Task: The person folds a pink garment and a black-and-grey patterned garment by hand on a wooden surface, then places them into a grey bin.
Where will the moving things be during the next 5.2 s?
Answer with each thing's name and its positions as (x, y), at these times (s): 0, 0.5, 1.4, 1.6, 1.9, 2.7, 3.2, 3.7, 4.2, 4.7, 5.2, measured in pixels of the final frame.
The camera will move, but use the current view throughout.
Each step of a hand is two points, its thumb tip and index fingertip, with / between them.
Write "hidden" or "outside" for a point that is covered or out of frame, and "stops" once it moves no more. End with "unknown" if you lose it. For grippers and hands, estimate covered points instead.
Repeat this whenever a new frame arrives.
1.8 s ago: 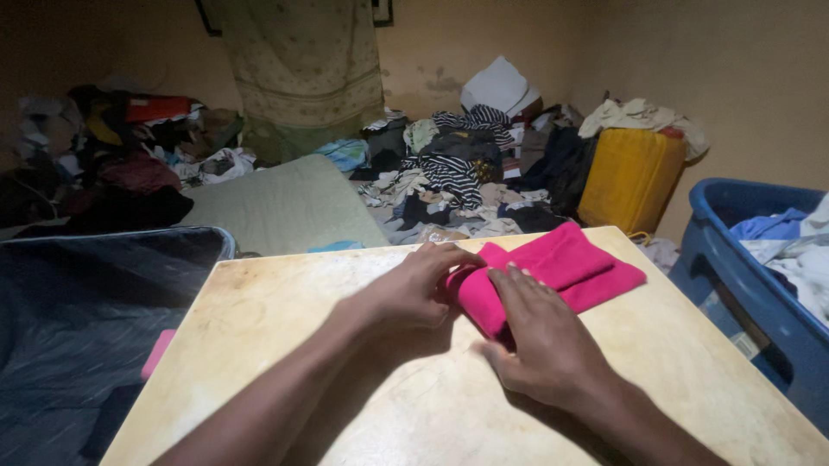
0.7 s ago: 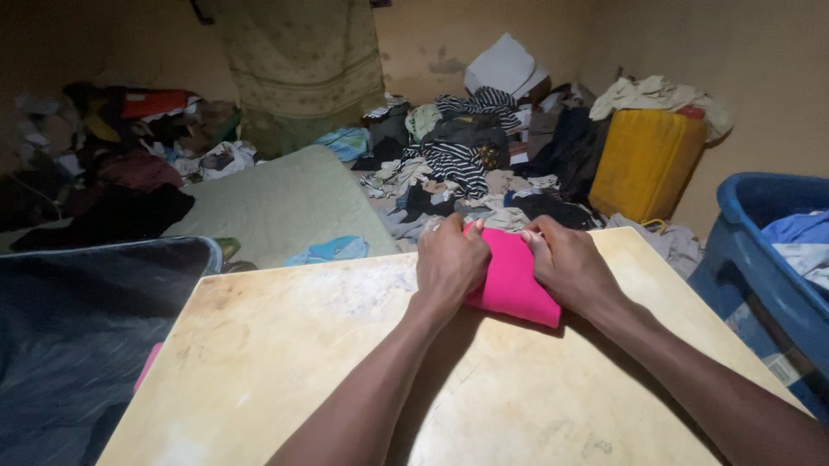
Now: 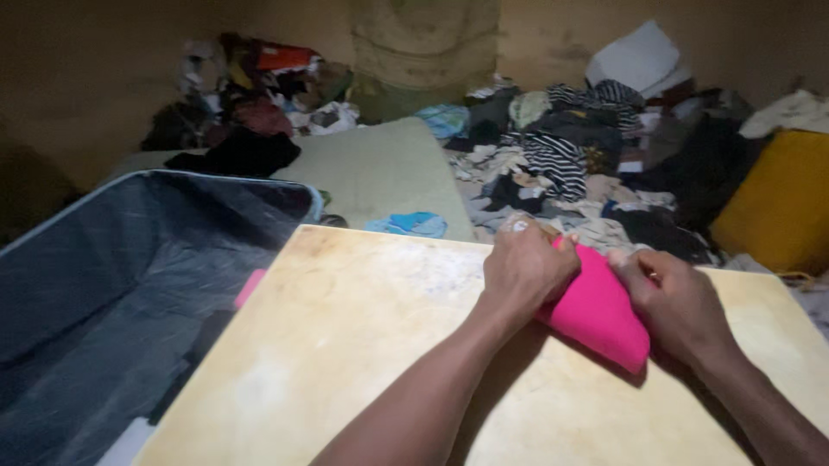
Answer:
magenta pink garment: (596, 307) (364, 337) (69, 368) (47, 391) outside outside hidden hidden hidden hidden hidden
black-and-grey patterned garment: hidden hidden hidden hidden hidden hidden hidden (481, 212) (481, 212) (676, 249) (682, 400)
left hand: (571, 235)/(545, 247) (328, 285)/(313, 318) (108, 342)/(141, 338) (80, 377)/(104, 369) (48, 433)/(58, 433) (124, 363)/(135, 356) (290, 296)/(280, 264) (382, 291)/(380, 293) (441, 288)/(436, 307) (499, 268)/(500, 295) (491, 269)/(504, 291)
right hand: (621, 260)/(628, 280) (394, 297)/(428, 301) (276, 368)/(262, 359) (194, 402)/(187, 388) (122, 434)/(126, 423) (42, 344)/(46, 337) (333, 298)/(337, 287) (403, 242)/(422, 225) (453, 242)/(458, 262) (564, 243)/(558, 245) (369, 393)/(357, 361)

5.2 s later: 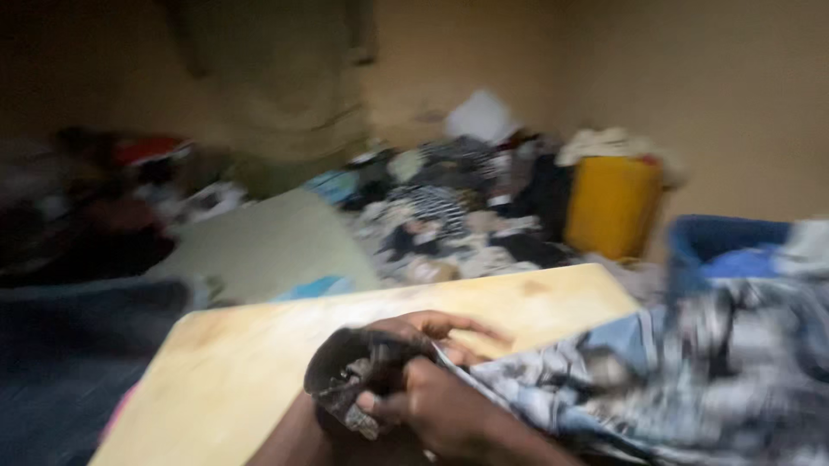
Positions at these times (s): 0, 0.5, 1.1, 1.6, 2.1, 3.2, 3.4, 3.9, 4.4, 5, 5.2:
black-and-grey patterned garment: (622, 382) (475, 317) (494, 330) (459, 346) (474, 356) (414, 339) (416, 340) (427, 340) (419, 333) (472, 337) (468, 326)
left hand: (462, 292)/(477, 311) (372, 233)/(401, 250) (408, 278)/(416, 285) (350, 264)/(328, 258) (480, 272)/(494, 291) (522, 253)/(515, 261) (527, 262)/(520, 278) (549, 264)/(548, 302) (486, 260)/(496, 265) (484, 275)/(484, 281) (420, 252)/(447, 245)
right hand: (365, 411)/(352, 384) (533, 289)/(526, 281) (474, 256)/(472, 266) (505, 300)/(506, 260) (526, 263)/(516, 246) (580, 262)/(574, 250) (574, 274)/(566, 265) (543, 257)/(543, 257) (557, 261)/(554, 251) (665, 249)/(658, 234) (706, 245)/(701, 250)

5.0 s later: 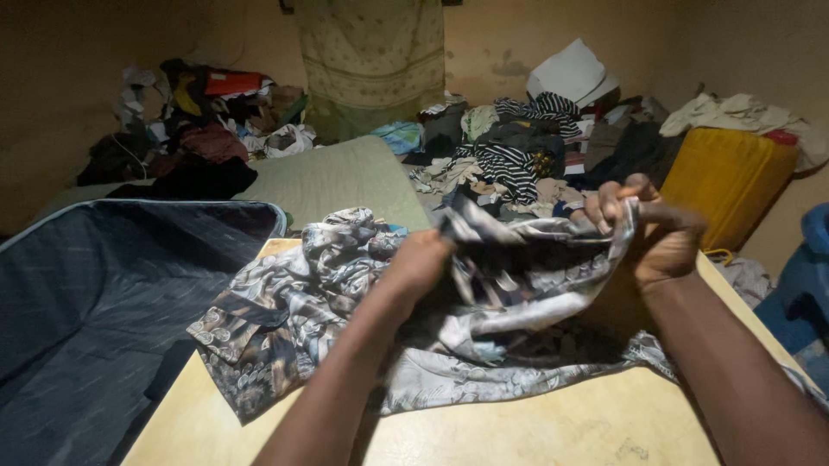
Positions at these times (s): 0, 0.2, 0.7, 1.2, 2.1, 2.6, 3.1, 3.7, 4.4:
black-and-grey patterned garment: (447, 308) (443, 297) (458, 297) (453, 306) (572, 308) (571, 334) (605, 376) (481, 316) (500, 305)
left hand: (460, 245)/(460, 252) (394, 222)/(422, 215) (664, 273)/(652, 315) (584, 309)/(552, 259) (593, 298)/(573, 287) (584, 303)/(566, 252) (628, 362)/(650, 337) (410, 214)/(433, 215) (493, 208)/(527, 219)
right hand: (641, 216)/(635, 201) (682, 212)/(676, 217) (534, 253)/(517, 251) (566, 244)/(550, 237) (596, 252)/(575, 242) (603, 250)/(582, 240) (660, 220)/(648, 216) (500, 253)/(483, 231) (514, 276)/(512, 256)

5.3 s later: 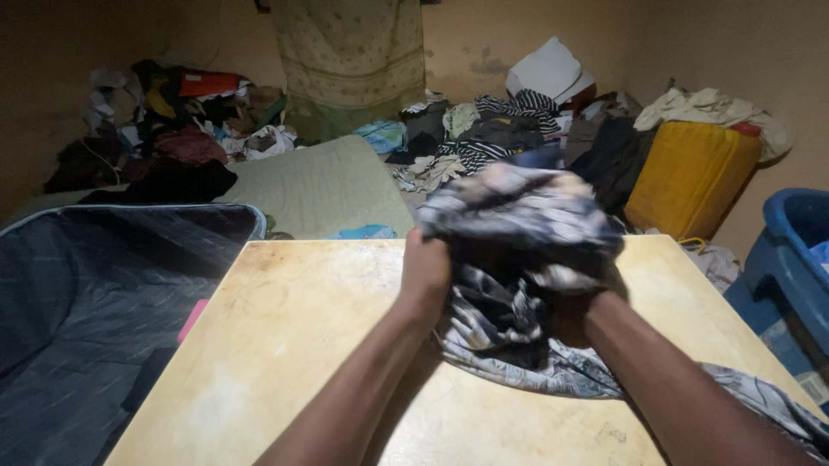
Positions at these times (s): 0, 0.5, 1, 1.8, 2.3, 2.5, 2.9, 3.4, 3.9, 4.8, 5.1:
black-and-grey patterned garment: (512, 265) (502, 289) (482, 269) (439, 242) (464, 247) (481, 261) (463, 230) (469, 230) (483, 256) (533, 290) (518, 265)
left hand: (467, 222)/(485, 210) (472, 198)/(501, 214) (402, 222)/(383, 230) (362, 186)/(424, 196) (438, 220)/(456, 204) (469, 236)/(487, 239) (293, 189)/(325, 182) (301, 179)/(326, 175) (405, 266)/(402, 262) (581, 354)/(609, 356) (598, 332)/(594, 326)
right hand: (545, 215)/(515, 213) (522, 200)/(493, 212) (582, 187)/(554, 189) (405, 307)/(406, 282) (518, 204)/(488, 211) (522, 207)/(507, 208) (624, 182)/(612, 185) (638, 213)/(643, 197) (634, 196)/(638, 182) (463, 262)/(454, 255) (470, 269)/(467, 258)

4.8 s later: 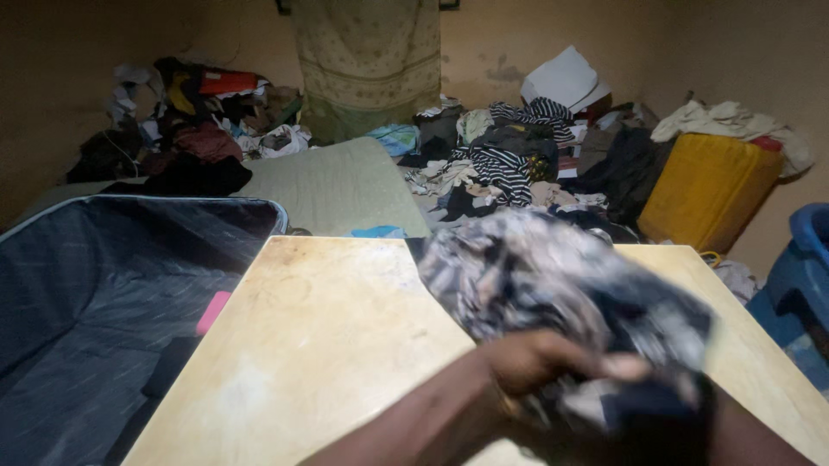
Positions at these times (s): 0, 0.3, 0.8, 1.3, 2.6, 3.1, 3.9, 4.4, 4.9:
black-and-grey patterned garment: (563, 298) (547, 272) (516, 264) (495, 249) (544, 263) (529, 274) (428, 247) (506, 226) (531, 258)
left hand: (616, 363)/(643, 367) (633, 342)/(626, 336) (442, 227)/(464, 259) (505, 257)/(500, 283) (588, 299)/(577, 320) (540, 274)/(529, 306) (345, 179)/(393, 174) (363, 175)/(428, 167) (506, 210)/(549, 221)
right hand: (491, 267)/(482, 259) (496, 274)/(492, 263) (564, 267)/(544, 240) (520, 273)/(521, 265) (557, 237)/(542, 223) (512, 249)/(500, 237) (602, 213)/(600, 211) (616, 218)/(597, 197) (553, 289)/(532, 240)

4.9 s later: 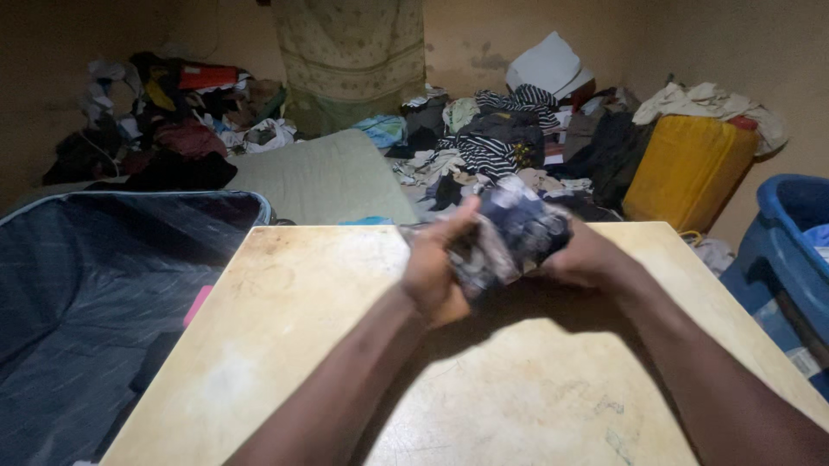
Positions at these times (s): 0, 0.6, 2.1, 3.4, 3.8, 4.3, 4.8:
black-and-grey patterned garment: (505, 237) (526, 211) (544, 292) (436, 335) (500, 374) (493, 316) (448, 317)
left hand: (478, 189)/(521, 199) (431, 189)/(427, 213) (471, 266)/(473, 242) (313, 253)/(348, 269) (306, 321)/(341, 305) (300, 248)/(306, 252) (263, 262)/(279, 260)
right hand: (528, 267)/(508, 220) (591, 204)/(574, 173) (592, 366)/(553, 281) (513, 272)/(500, 248) (700, 311)/(645, 282) (583, 191)/(571, 187) (499, 139)/(493, 137)

